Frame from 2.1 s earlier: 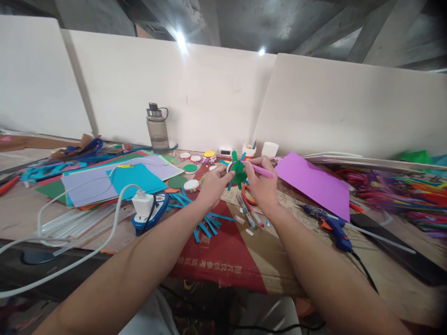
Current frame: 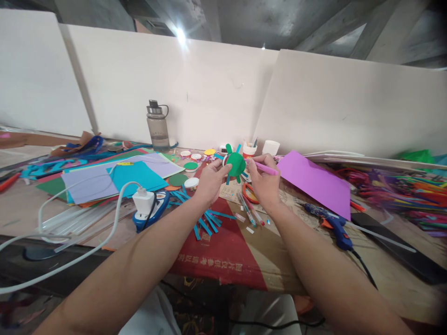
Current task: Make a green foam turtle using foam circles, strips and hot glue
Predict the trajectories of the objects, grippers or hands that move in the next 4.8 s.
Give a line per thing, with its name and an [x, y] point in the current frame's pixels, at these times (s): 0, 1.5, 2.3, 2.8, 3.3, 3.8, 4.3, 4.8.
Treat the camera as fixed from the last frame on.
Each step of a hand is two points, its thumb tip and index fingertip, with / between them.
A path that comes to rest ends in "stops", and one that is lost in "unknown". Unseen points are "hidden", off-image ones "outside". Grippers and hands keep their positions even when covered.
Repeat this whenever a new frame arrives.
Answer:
pink marker pen: [265, 168] [259, 171] [255, 174] [266, 171] [261, 171] stops
right hand: [250, 160]/[252, 166] [245, 163]/[247, 170] [241, 167]/[243, 172] [247, 162]/[249, 166] [245, 163]/[246, 164] stops

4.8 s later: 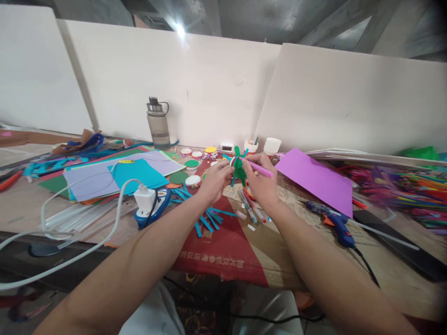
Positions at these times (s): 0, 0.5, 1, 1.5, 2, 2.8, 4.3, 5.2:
green foam turtle: [239, 167] [238, 167] [238, 166] [238, 164] [237, 162] [234, 159] [232, 158] [236, 161]
pink marker pen: [260, 168] [258, 170] [257, 171] [255, 172] [254, 174] [257, 173] [261, 171] [269, 165]
left hand: [240, 169]/[238, 168] [239, 169]/[236, 169] [237, 168]/[235, 168] [237, 168]/[232, 169] [236, 167]/[231, 167] [231, 164]/[229, 163] [230, 161]/[225, 163] [231, 165]/[225, 163]
right hand: [244, 161]/[245, 163] [242, 163]/[243, 165] [239, 165]/[241, 168] [238, 167]/[240, 171] [238, 168]/[240, 173] [239, 169]/[241, 174] [242, 167]/[244, 173] [252, 154]/[251, 158]

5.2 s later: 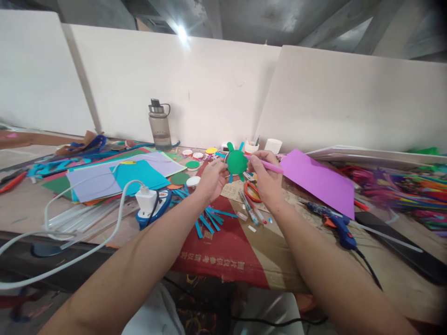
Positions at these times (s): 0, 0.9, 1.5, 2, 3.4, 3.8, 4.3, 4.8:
pink marker pen: [270, 166] [267, 166] [266, 166] [267, 167] [260, 169] [259, 170] [261, 169] [267, 168]
left hand: [231, 166]/[225, 164] [234, 167]/[227, 167] [236, 167]/[229, 167] stops
right hand: [252, 155]/[252, 159] [251, 157]/[249, 159] [251, 158]/[251, 159] [250, 158]/[250, 160] [244, 163]/[244, 163] [242, 164]/[242, 164] [246, 162]/[246, 165] [251, 160]/[250, 163]

